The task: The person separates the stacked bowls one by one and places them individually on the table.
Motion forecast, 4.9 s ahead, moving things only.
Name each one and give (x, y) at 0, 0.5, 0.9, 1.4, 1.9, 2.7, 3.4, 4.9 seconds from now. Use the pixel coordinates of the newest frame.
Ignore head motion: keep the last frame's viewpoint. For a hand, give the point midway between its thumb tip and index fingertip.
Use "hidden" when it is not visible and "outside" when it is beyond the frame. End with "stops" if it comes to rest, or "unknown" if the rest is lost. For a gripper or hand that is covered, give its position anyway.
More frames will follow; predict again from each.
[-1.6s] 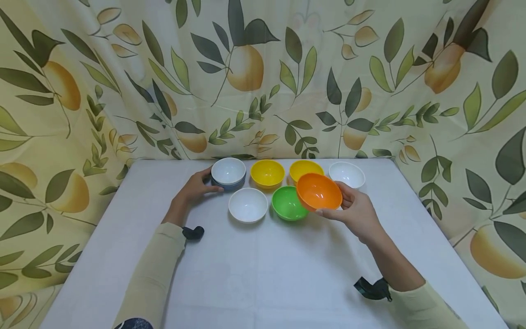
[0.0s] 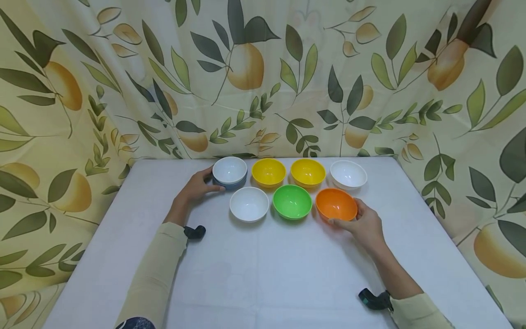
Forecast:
right hand: (350, 207) (350, 206) (349, 206) (349, 205) (355, 203) (338, 186) (295, 167) (247, 161)

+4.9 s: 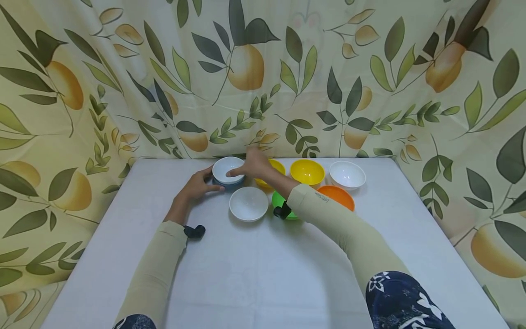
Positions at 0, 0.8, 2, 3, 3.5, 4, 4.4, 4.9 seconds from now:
white plastic bowl: (228, 171) (228, 170) (226, 165) (237, 171) (259, 184) (290, 193) (325, 198) (354, 201)
right hand: (247, 161) (240, 175) (236, 170) (249, 172) (269, 185) (300, 193) (332, 199) (360, 203)

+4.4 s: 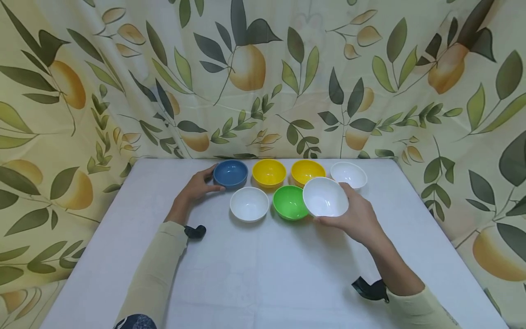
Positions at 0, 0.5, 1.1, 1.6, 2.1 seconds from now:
white plastic bowl: (325, 198) (355, 202) (379, 206) stops
right hand: (333, 200) (361, 204) (388, 212) (390, 216) (391, 210)

